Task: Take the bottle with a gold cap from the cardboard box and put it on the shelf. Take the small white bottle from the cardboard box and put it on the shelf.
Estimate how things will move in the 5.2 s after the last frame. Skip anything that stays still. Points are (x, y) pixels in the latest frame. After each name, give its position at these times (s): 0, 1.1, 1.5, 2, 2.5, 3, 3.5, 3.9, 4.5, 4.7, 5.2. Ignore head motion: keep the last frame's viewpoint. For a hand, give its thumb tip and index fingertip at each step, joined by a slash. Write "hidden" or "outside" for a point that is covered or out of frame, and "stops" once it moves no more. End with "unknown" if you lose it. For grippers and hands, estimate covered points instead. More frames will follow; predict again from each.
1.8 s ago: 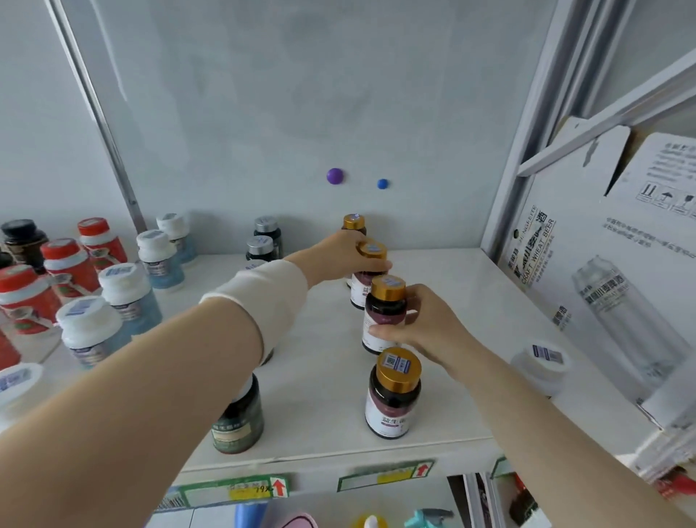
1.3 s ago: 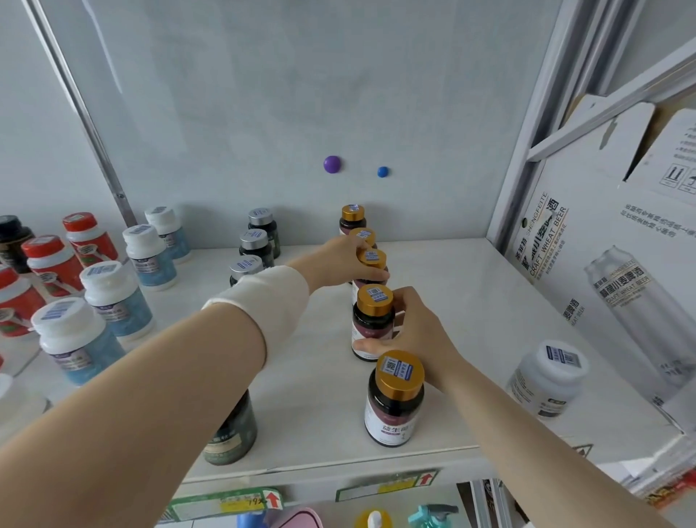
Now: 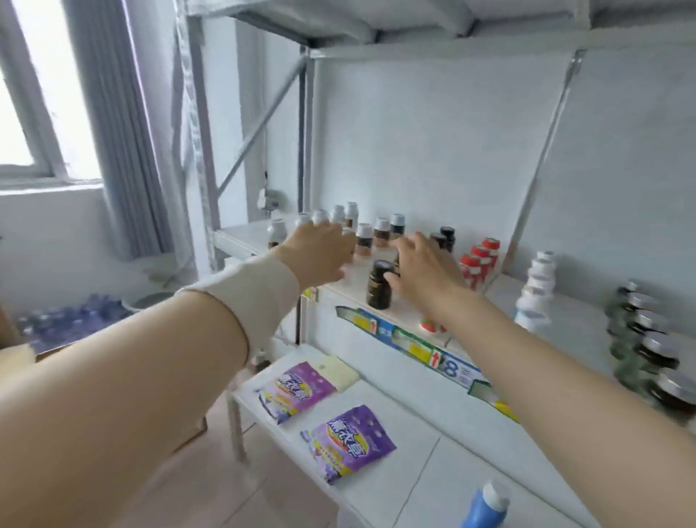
small white bottle: hidden (102, 392) (102, 392) (102, 392) (103, 377) (76, 297) (97, 253) (153, 244) (388, 279) (513, 287) outside
small white bottle: hidden (113, 379) (113, 379) (125, 397) (132, 381) (116, 319) (135, 283) (190, 295) (437, 365) (581, 384) outside
left hand: (344, 263)/(347, 237) (40, 325)/(40, 324) (66, 358)/(63, 359) (109, 392)/(102, 399) (105, 373)/(104, 376) (80, 297)/(80, 297) (116, 248)/(121, 249) (173, 228)/(182, 238) (409, 247)/(410, 273) (546, 252)/(545, 274) outside
right hand: (389, 266)/(396, 240) (104, 310)/(106, 305) (109, 343)/(116, 340) (117, 396)/(131, 395) (123, 380)/(135, 379) (106, 319)/(121, 318) (127, 284)/(139, 281) (181, 297)/(192, 290) (412, 354)/(447, 353) (552, 371)/(590, 367) outside

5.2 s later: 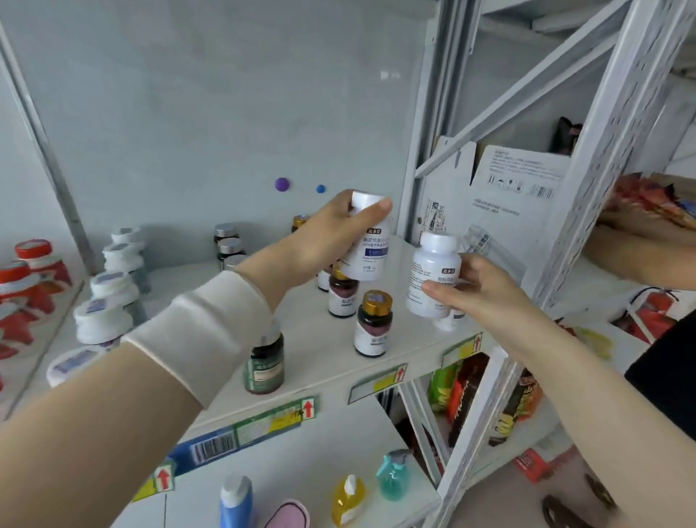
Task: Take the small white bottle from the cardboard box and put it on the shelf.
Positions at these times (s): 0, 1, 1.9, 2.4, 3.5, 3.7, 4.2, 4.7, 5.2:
small white bottle: (365, 237) (381, 217) (368, 226) stops
small white bottle: (434, 275) (410, 233) (384, 241) stops
left hand: (389, 198)/(381, 208) (392, 206)/(382, 202) (382, 220)/(367, 218) (353, 205)/(345, 194) unknown
right hand: (421, 281)/(429, 254) (400, 242)/(408, 229) (378, 248)/(383, 233) (396, 217)/(395, 196) unknown

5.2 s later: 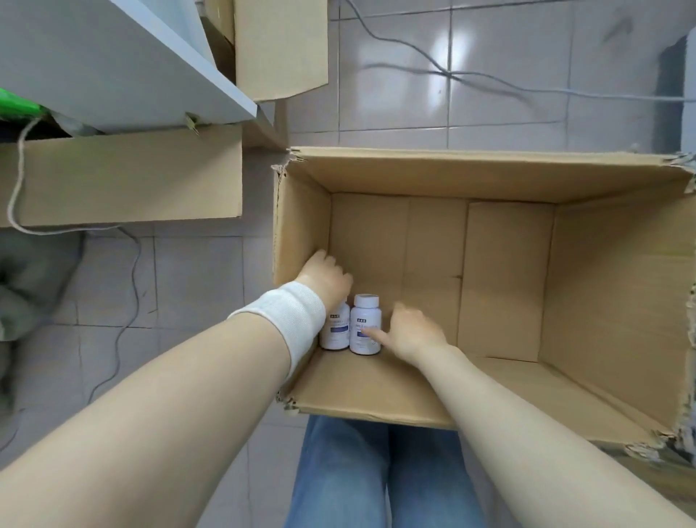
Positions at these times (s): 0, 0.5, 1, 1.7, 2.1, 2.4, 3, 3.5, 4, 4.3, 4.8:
small white bottle: (335, 327) (350, 314) (383, 313) hidden hidden hidden hidden hidden hidden hidden hidden
small white bottle: (365, 324) (394, 321) (455, 324) hidden hidden hidden hidden hidden hidden hidden hidden
left hand: (336, 290)/(341, 273) (359, 315)/(363, 283) (394, 311)/(393, 282) unknown
right hand: (363, 327)/(393, 316) (384, 331)/(405, 319) (439, 329)/(463, 320) unknown

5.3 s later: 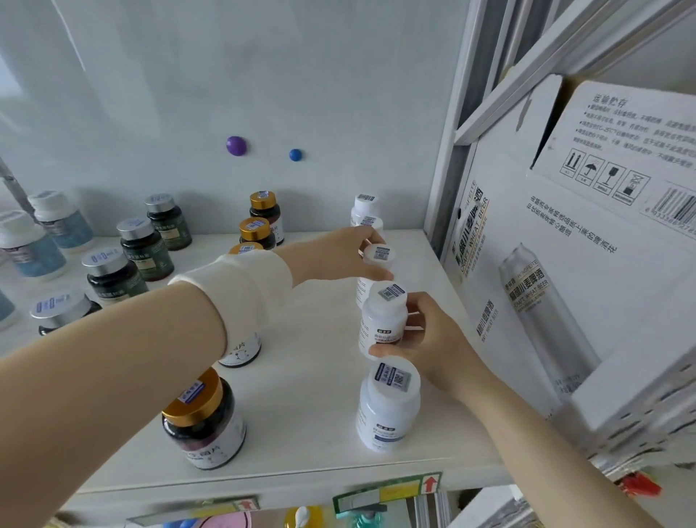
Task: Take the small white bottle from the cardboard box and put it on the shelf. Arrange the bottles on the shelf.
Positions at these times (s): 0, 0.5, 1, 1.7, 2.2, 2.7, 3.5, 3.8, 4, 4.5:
dark bottle with gold cap: (246, 251) (246, 251) (246, 251) (246, 251) (253, 269) (250, 276) (235, 287) stops
dark bottle with gold cap: (241, 348) (241, 348) (241, 348) (241, 348) (230, 325) (230, 331) (221, 333) stops
small white bottle: (384, 319) (384, 325) (372, 329) stops
green bottle with silver cap: (65, 314) (65, 314) (65, 314) (65, 314) (65, 314) (65, 314) (65, 314) (65, 314) (65, 314) (61, 333)
left hand: (392, 274)/(383, 249) (389, 277)/(384, 251) (306, 227)/(309, 196) (230, 261)/(240, 230) (257, 272)/(264, 241) (257, 278)/(264, 245) (101, 247)/(125, 210) (48, 266)/(85, 225) (71, 271)/(101, 234) (118, 275)/(131, 255)
right hand: (366, 347)/(390, 305) (373, 348)/(391, 312) (358, 221)/(368, 194) (245, 293)/(264, 258) (211, 341)/(235, 294) (218, 343)/(233, 308) (178, 263)/(193, 236) (103, 297)/(120, 252) (42, 322)/(94, 269) (46, 337)/(83, 298)

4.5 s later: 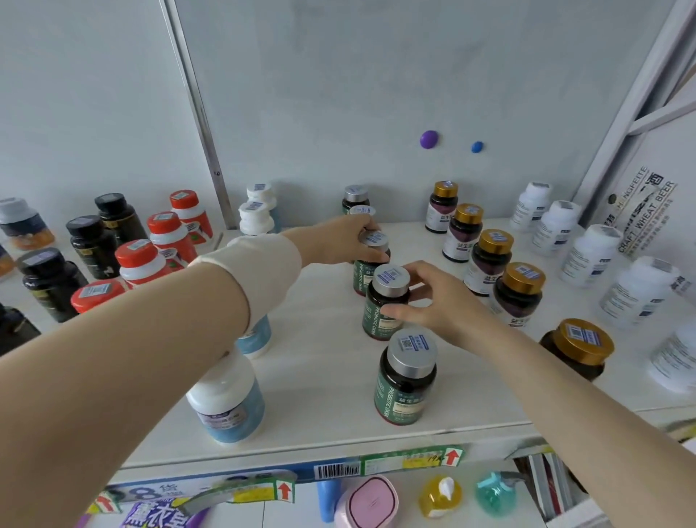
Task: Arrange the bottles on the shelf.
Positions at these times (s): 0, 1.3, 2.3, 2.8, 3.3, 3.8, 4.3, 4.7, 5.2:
white bottle with blue label: (251, 262) (251, 262) (243, 264) (238, 263) (189, 276) stops
white bottle with blue label: (253, 335) (253, 335) (229, 312) (218, 313) (181, 316) stops
red and white bottle with red cap: (142, 262) (142, 262) (142, 262) (142, 262) (142, 262) (142, 262) (132, 272) (131, 274) (86, 276)
red and white bottle with red cap: (100, 296) (100, 296) (100, 296) (100, 296) (100, 296) (100, 296) (107, 322) (102, 324) (97, 325)
left hand: (386, 255)/(379, 238) (204, 246)/(227, 214) (255, 263)/(264, 237) (252, 263)/(260, 224) (75, 237)/(108, 206) (105, 267)/(135, 231) (127, 262)/(154, 231) (131, 266)/(159, 238) (88, 260)/(120, 229)
right hand: (376, 305)/(386, 273) (308, 260)/(301, 215) (222, 318)/(242, 282) (222, 303)/(250, 262) (166, 250)/(176, 203) (102, 304)/(121, 252) (89, 324)/(124, 286) (89, 328)/(122, 290) (74, 284)/(129, 242)

